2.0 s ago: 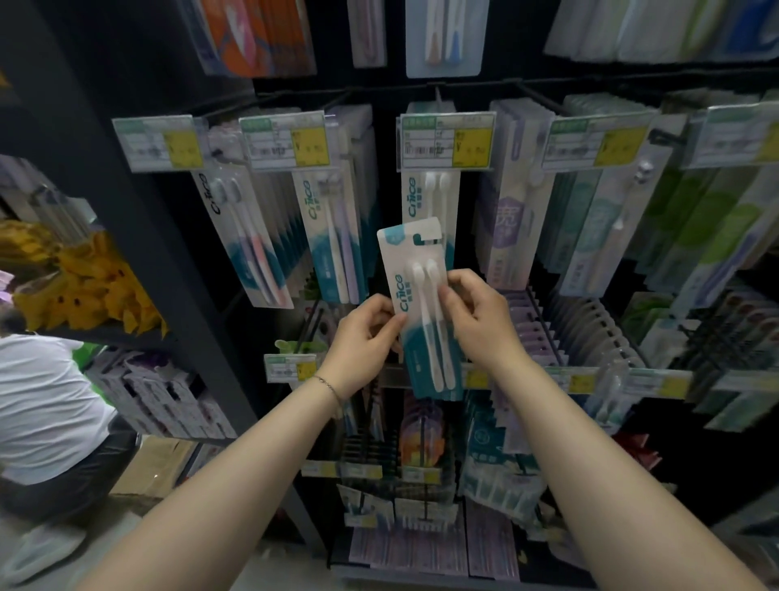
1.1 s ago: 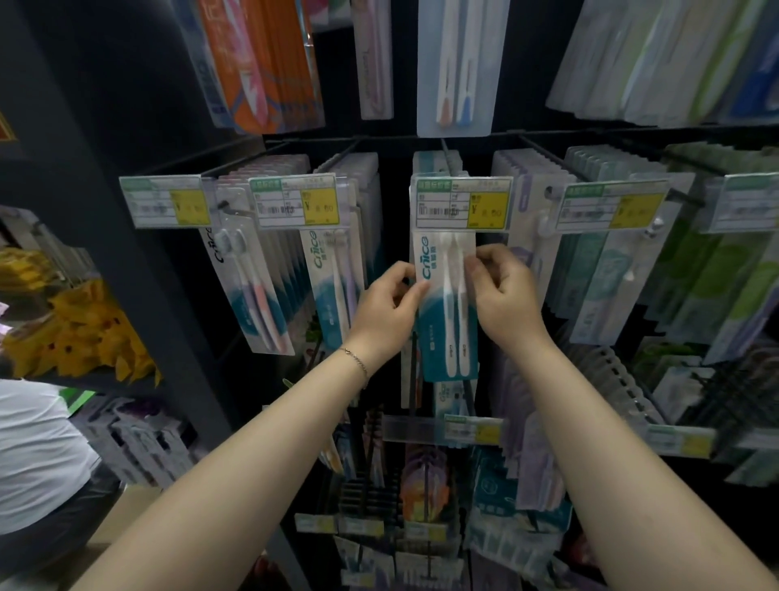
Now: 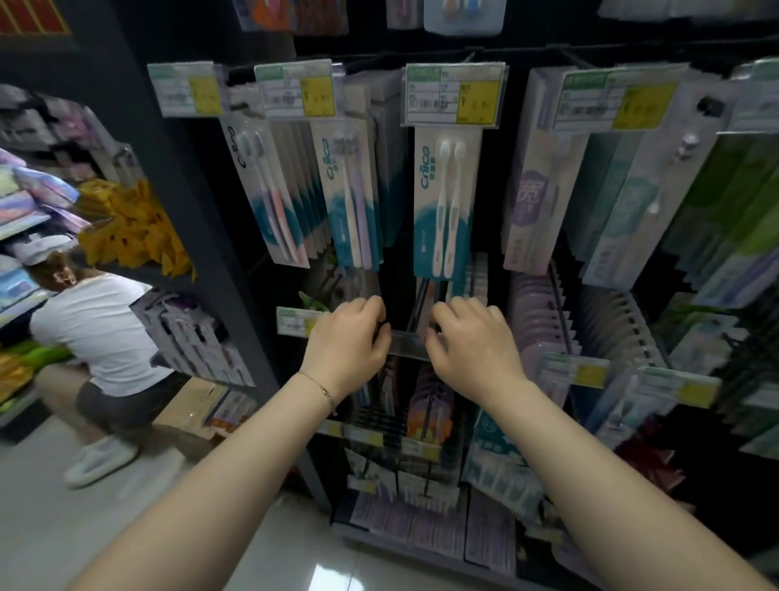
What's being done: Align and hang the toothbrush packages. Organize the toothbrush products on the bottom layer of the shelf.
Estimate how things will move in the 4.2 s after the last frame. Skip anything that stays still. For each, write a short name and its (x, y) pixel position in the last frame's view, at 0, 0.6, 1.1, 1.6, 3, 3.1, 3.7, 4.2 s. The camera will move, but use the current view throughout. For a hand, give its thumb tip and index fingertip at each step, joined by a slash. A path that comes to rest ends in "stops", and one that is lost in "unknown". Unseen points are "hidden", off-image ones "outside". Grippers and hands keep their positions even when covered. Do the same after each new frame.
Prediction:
pink Gudiao toothbrush pack: hidden hidden (356, 301) (356, 301) (361, 306) (361, 305) (369, 340) (378, 387)
left hand: (387, 323)/(377, 325) (349, 378)/(339, 382) (331, 373)/(329, 371) (324, 366)/(321, 370) (329, 332)/(329, 336) (330, 331)/(329, 334) (311, 389)/(313, 395) (362, 414)/(360, 400)
right hand: (435, 332)/(444, 326) (378, 402)/(385, 395) (352, 389)/(354, 380) (356, 324)/(361, 313) (368, 304)/(362, 305) (370, 301)/(365, 302) (377, 348)/(381, 344) (400, 402)/(394, 400)

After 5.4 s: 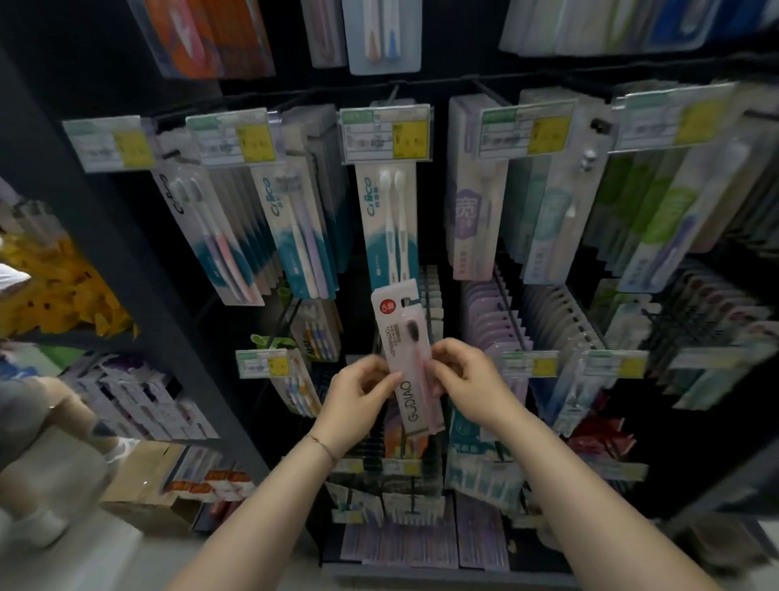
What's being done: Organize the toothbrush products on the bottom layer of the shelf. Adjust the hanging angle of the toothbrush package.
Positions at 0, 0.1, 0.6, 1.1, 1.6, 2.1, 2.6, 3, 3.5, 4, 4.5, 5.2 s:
pink Gudiao toothbrush pack: (408, 358) (418, 353) (504, 345) (640, 310) (778, 273) outside outside outside outside stops
left hand: (399, 371)/(405, 372) (409, 366)/(412, 368) (508, 346)/(508, 347) (668, 322)/(665, 324) outside outside outside outside outside (769, 397)/(757, 395) (687, 424)/(674, 417) (630, 377)/(597, 347)
right hand: (427, 362)/(421, 363) (436, 355)/(430, 358) (529, 336)/(521, 337) (687, 307)/(678, 306) outside outside outside outside outside outside (717, 426)/(724, 423) (657, 369)/(655, 338)

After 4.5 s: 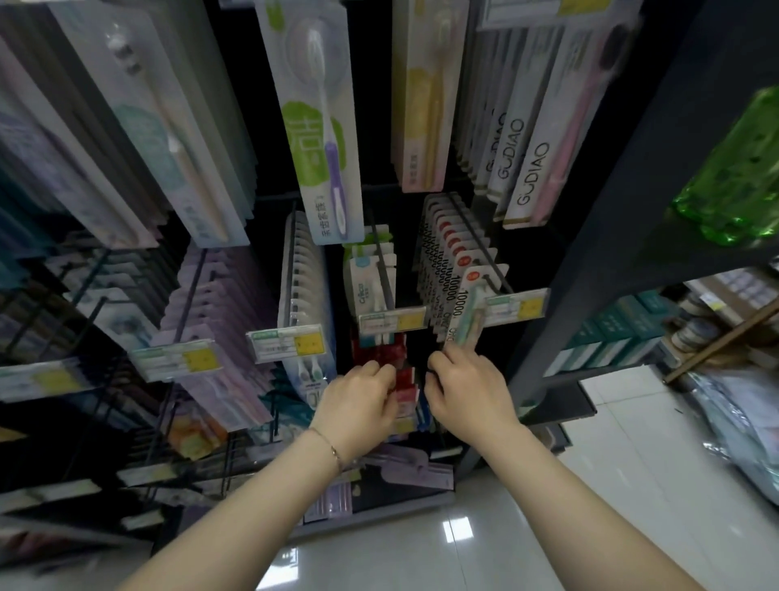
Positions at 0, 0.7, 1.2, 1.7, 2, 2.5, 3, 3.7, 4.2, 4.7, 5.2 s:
smaller white and teal toothbrush pack: (371, 283) (371, 283) (376, 289) (377, 303) (378, 307) (380, 325) (380, 372) (285, 411) (158, 437) (84, 446) (80, 390)
left hand: (398, 389)/(392, 381) (376, 337)/(350, 307) (370, 306)/(363, 295) (372, 306)/(369, 311) (377, 325)/(369, 321) (369, 341)/(374, 334) (368, 385)/(363, 383) (280, 428)/(274, 423) (170, 448)/(167, 446) (90, 446)/(94, 441) (78, 393)/(86, 390)
right hand: (432, 384)/(437, 380) (398, 326)/(403, 289) (387, 292)/(383, 288) (389, 291)/(383, 288) (391, 298)/(385, 293) (386, 329)/(386, 312) (388, 374)/(382, 370) (311, 410)/(304, 406) (208, 425)/(187, 422) (133, 423)/(128, 420) (142, 379)/(129, 374)

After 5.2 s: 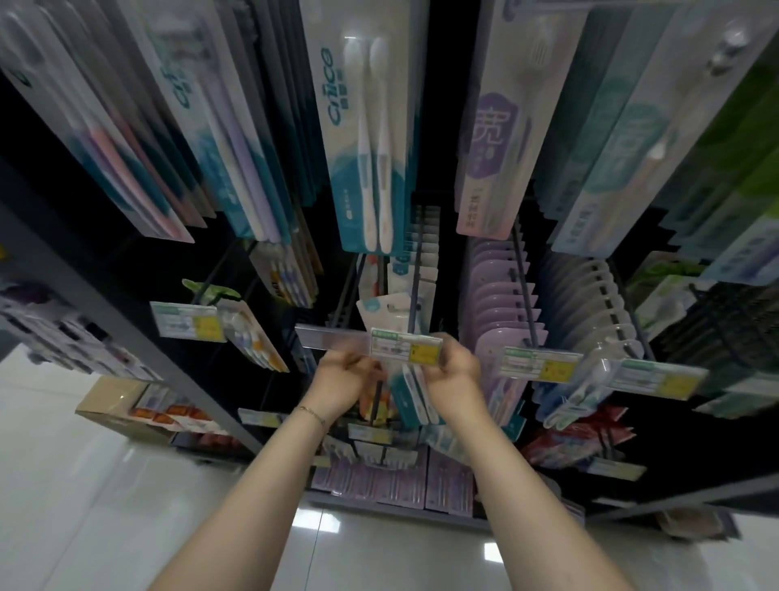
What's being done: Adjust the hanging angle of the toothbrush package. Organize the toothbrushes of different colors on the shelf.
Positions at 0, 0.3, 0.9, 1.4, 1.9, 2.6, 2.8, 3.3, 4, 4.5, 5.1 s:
smaller white and teal toothbrush pack: (400, 359) (408, 344) (405, 317) (418, 333) stops
green and white pack with purple toothbrush: (667, 305) (667, 305) (667, 305) (667, 305) (667, 305) (667, 305) (667, 305) (667, 305) (676, 339) (672, 359) (673, 419)
left hand: (371, 355)/(385, 357) (372, 339)/(386, 345) (385, 335)/(389, 329) (431, 414)/(427, 415) (530, 430)/(518, 429) (667, 406)/(652, 396) (667, 385)/(659, 368) (673, 334)/(670, 307) (657, 317)/(659, 334) (658, 350)/(657, 353) (653, 428)/(660, 424)
right hand: (424, 358)/(417, 351) (426, 346)/(423, 340) (415, 359)/(412, 348) (456, 416)/(459, 414) (558, 425)/(556, 416) (685, 401)/(679, 399) (686, 389)/(681, 364) (693, 336)/(695, 312) (696, 324)/(705, 335) (688, 339)/(682, 340) (682, 416)/(695, 426)

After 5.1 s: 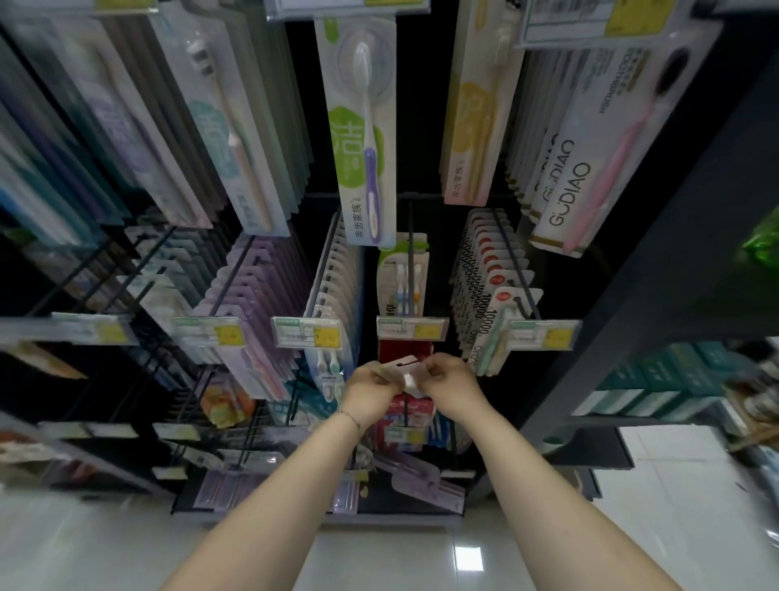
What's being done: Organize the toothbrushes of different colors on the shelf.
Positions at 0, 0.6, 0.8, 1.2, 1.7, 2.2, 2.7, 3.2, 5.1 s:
green and white pack with purple toothbrush: (405, 375) (379, 380) (366, 360) (361, 286) (363, 160) (375, 155) (363, 156) stops
left hand: (396, 386)/(399, 382) (360, 380)/(362, 381) (345, 351)/(347, 354) (329, 265)/(331, 273) (323, 111)/(331, 113) (343, 110)/(353, 108) (323, 214)/(317, 212) (357, 341)/(344, 343) (398, 288)/(382, 286)
right hand: (413, 371)/(416, 378) (392, 378)/(382, 370) (381, 349)/(370, 346) (365, 257)/(348, 239) (366, 87)/(342, 77) (390, 105)/(378, 106) (402, 201)/(408, 194) (418, 331)/(425, 325) (423, 289)/(422, 296)

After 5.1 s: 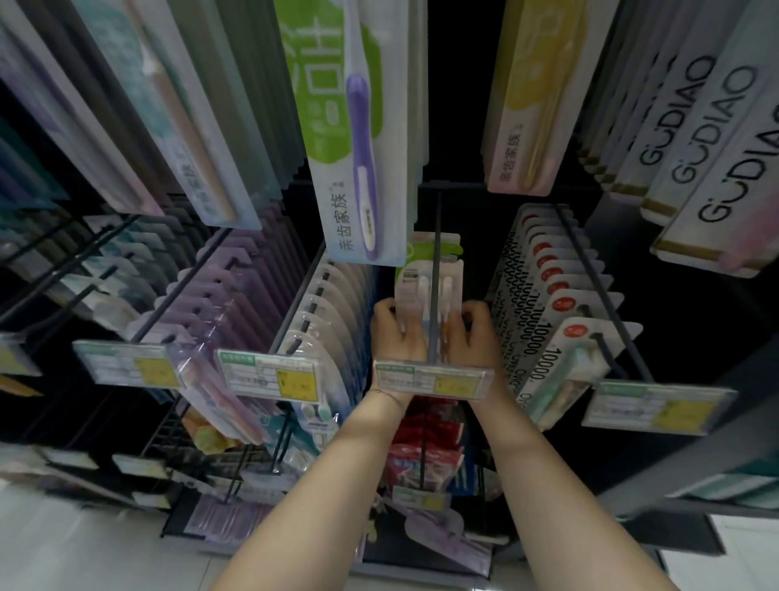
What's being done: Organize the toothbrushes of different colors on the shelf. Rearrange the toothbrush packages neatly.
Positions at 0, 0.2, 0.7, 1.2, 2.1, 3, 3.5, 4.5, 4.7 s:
green-topped three-toothbrush pack: (430, 305) (424, 307) (425, 322) (432, 338) (420, 436) (296, 423) (212, 382) outside outside
left hand: (418, 305)/(399, 302) (402, 300)/(398, 304) unknown
right hand: (451, 309)/(451, 318) (453, 305)/(447, 317) (459, 312)/(451, 314) (464, 325)/(456, 329) (431, 440)/(436, 438) (311, 432)/(304, 428) (217, 380)/(205, 385) outside outside

